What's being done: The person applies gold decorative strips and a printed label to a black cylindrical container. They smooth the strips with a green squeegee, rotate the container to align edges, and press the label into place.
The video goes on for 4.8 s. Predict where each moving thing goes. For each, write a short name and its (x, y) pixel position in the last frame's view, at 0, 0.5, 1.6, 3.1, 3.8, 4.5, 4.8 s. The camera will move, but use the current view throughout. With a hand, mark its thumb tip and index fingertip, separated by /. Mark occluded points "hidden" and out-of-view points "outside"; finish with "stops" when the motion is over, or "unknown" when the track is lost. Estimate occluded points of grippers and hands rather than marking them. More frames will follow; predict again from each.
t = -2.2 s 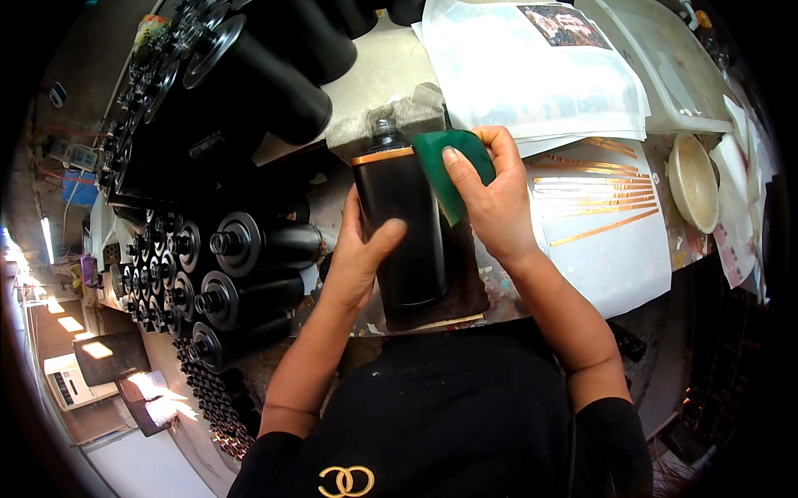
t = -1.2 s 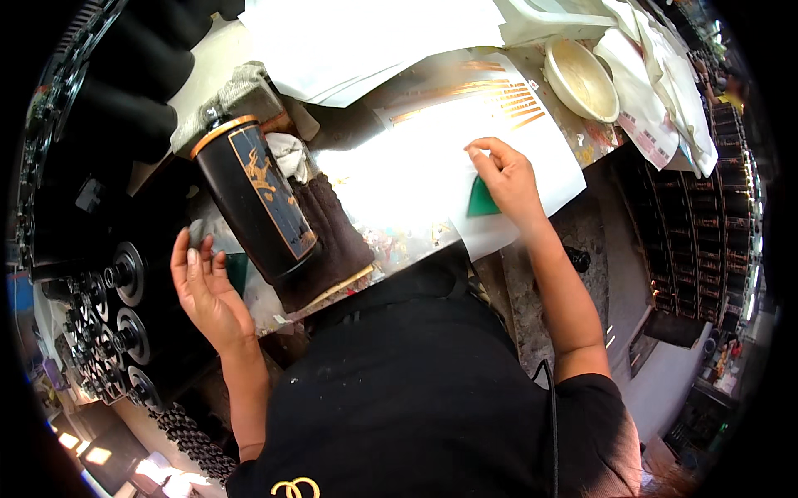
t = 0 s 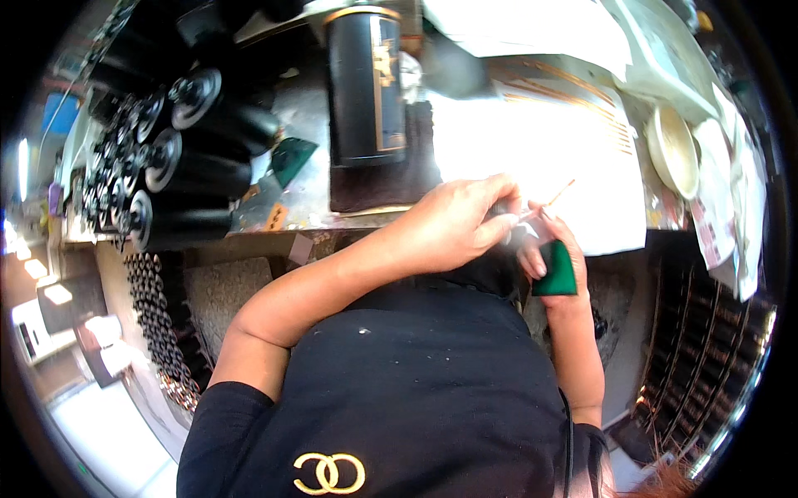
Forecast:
green squeegee: (556, 271) (485, 242) (449, 229) (449, 218) (432, 232) (428, 226) (427, 225)
gold decorative strip: (549, 203) (408, 173) (400, 163) (408, 156) (407, 152) (398, 156) (405, 154)
small grey wiping cloth: (432, 148) (316, 140) hidden hidden hidden (289, 147) (361, 184)
left hand: (511, 218)/(508, 209) (328, 179)/(314, 131) (326, 146)/(337, 120) (378, 169)/(346, 115) (379, 162)/(349, 116) (356, 180)/(337, 136) (375, 214)/(384, 177)
right hand: (552, 212)/(528, 204) (456, 165)/(433, 159) (430, 162)/(425, 160) (433, 153)/(434, 154) (412, 157)/(430, 147) (403, 157)/(425, 143) (405, 155)/(427, 139)

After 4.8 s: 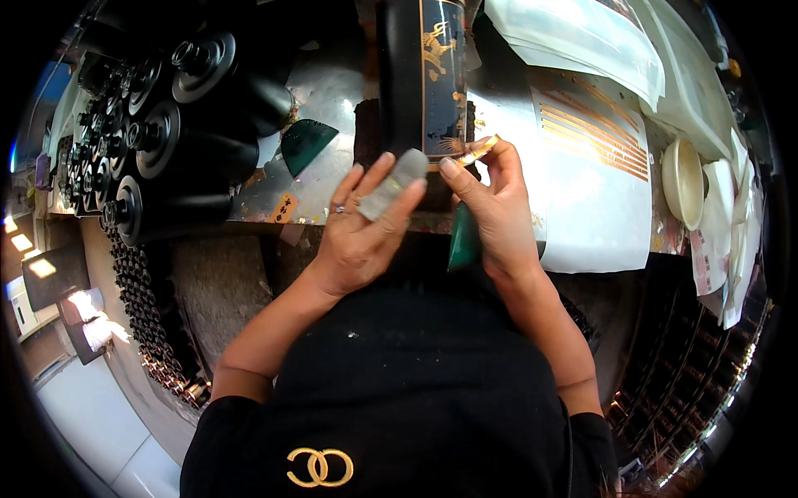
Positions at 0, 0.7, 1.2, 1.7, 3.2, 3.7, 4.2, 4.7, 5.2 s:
green squeegee: (463, 239) (511, 247) (506, 233) (516, 236) (506, 231) (494, 229) (505, 228) (498, 231) (496, 230)
gold decorative strip: (454, 162) (455, 166) (457, 165) (454, 165) (444, 169) (436, 169) (432, 169) (434, 167) (444, 167)
small grey wiping cloth: (393, 184) (363, 115) (362, 117) (362, 119) hidden hidden hidden hidden hidden
left hand: (402, 217)/(422, 182) (424, 173)/(385, 101) (434, 173)/(387, 97) (429, 174)/(405, 103) (440, 115)/(400, 72) (437, 105)/(400, 70) (433, 121)/(382, 67) (423, 158)/(393, 91) (442, 169)/(398, 92)
right hand: (451, 162)/(470, 144) (523, 169)/(496, 154) (512, 161)/(491, 153) (525, 162)/(508, 151) (510, 159)/(492, 160) (492, 160)/(480, 159) (496, 147)/(465, 148) (458, 168)/(453, 144) (456, 167)/(452, 141)

